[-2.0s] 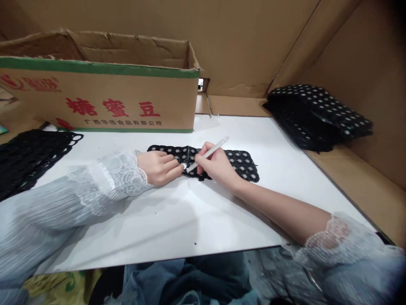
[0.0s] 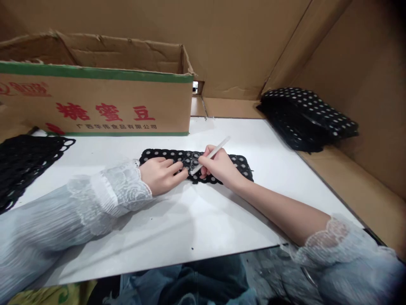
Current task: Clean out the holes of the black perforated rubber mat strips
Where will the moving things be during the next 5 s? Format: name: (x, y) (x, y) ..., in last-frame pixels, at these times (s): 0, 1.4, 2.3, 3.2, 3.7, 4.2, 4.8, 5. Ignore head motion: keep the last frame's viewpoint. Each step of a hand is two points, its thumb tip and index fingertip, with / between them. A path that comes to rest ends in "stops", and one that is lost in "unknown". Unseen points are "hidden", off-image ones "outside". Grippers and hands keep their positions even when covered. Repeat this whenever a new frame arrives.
white pen-shaped craft knife: (211, 155) (210, 156) (214, 153) (214, 151) (205, 150) (217, 150) (203, 154) (215, 151)
left hand: (184, 175)/(184, 171) (186, 178)/(180, 175) (186, 158)/(190, 149) (188, 153)/(185, 156) (187, 151)/(183, 154) (188, 160)/(185, 157) (185, 157)/(181, 159) (184, 158)/(181, 159)
right hand: (201, 160)/(206, 158) (200, 158)/(206, 158) (204, 154)/(202, 158) (205, 151)/(203, 158) (199, 148)/(198, 154) (205, 154)/(205, 161) (196, 152)/(195, 157) (203, 150)/(203, 156)

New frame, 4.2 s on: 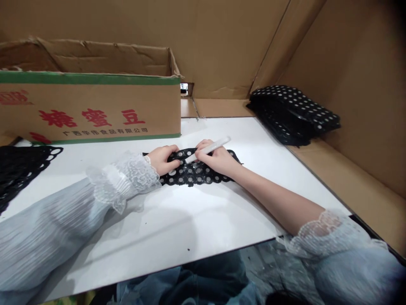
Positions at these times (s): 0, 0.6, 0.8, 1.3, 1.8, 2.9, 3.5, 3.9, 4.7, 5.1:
white pen-shaped craft knife: (208, 149) (196, 154) (206, 151) (206, 157) (201, 165) (206, 148) (207, 148) (198, 151) (212, 153) (209, 154)
black perforated rubber mat strip: (190, 167) (188, 162) (188, 163) (187, 166) (186, 169) (181, 162) (184, 162) (183, 163) (188, 171) (187, 171)
left hand: (181, 162)/(177, 159) (177, 158)/(173, 160) (177, 160)/(174, 160) (177, 172)/(172, 161) (179, 172)/(174, 171) (170, 165)/(168, 147) (181, 152)/(179, 151) (181, 153)/(177, 156) (184, 157)/(180, 158) (183, 165)/(178, 165)
right hand: (197, 154)/(197, 161) (188, 153)/(187, 157) (195, 150)/(195, 156) (195, 160)/(196, 167) (189, 166)/(192, 173) (193, 149)/(192, 156) (195, 148)/(193, 154) (187, 148)/(188, 153) (200, 151)/(200, 160) (196, 156)/(197, 164)

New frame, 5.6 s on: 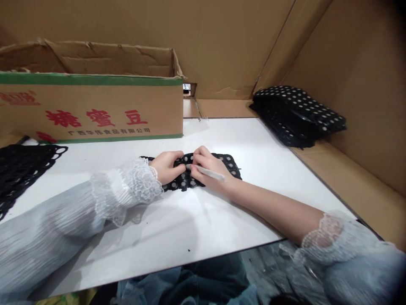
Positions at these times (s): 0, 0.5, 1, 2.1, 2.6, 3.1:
white pen-shaped craft knife: (206, 171) (215, 161) (210, 170) (208, 167) (209, 164) (207, 161)
left hand: (186, 165)/(181, 168) (183, 167)/(177, 162) (182, 177)/(173, 173) (181, 171)/(174, 155) (182, 185)/(175, 172) (185, 179)/(175, 179)
right hand: (192, 165)/(194, 169) (199, 160)/(202, 168) (194, 168)/(202, 175) (193, 168)/(197, 176) (195, 169)/(198, 177) (194, 165)/(198, 171)

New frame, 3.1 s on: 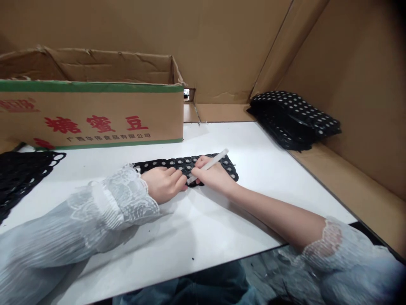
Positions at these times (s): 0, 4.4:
white pen-shaped craft knife: (208, 165) (279, 198)
left hand: (186, 185)/(176, 184) (145, 184)/(147, 184)
right hand: (195, 170)/(199, 175) (251, 177)/(242, 192)

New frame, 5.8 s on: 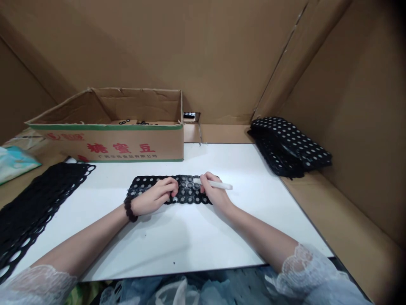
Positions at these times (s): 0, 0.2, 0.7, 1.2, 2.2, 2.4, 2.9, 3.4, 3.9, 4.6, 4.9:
white pen-shaped craft knife: (213, 184) (213, 186) (213, 185) (213, 185) (213, 188) (212, 186) (216, 185) (211, 192) (202, 193) (203, 186) (201, 186)
left hand: (167, 193)/(174, 198) (167, 194)/(172, 200) (167, 195)/(172, 201) (166, 196)/(171, 202) (166, 196)/(168, 203) (170, 190)/(174, 194) (181, 180)/(182, 179) (184, 182)/(185, 186) (182, 184)/(179, 190) (181, 183)/(179, 185) (180, 187)/(172, 189)
right hand: (203, 176)/(204, 187) (203, 178)/(204, 189) (203, 177)/(204, 188) (202, 177)/(203, 188) (200, 180)/(200, 184) (198, 181)/(200, 183) (203, 178)/(206, 181) (196, 185)/(195, 191) (190, 184)/(190, 190) stops

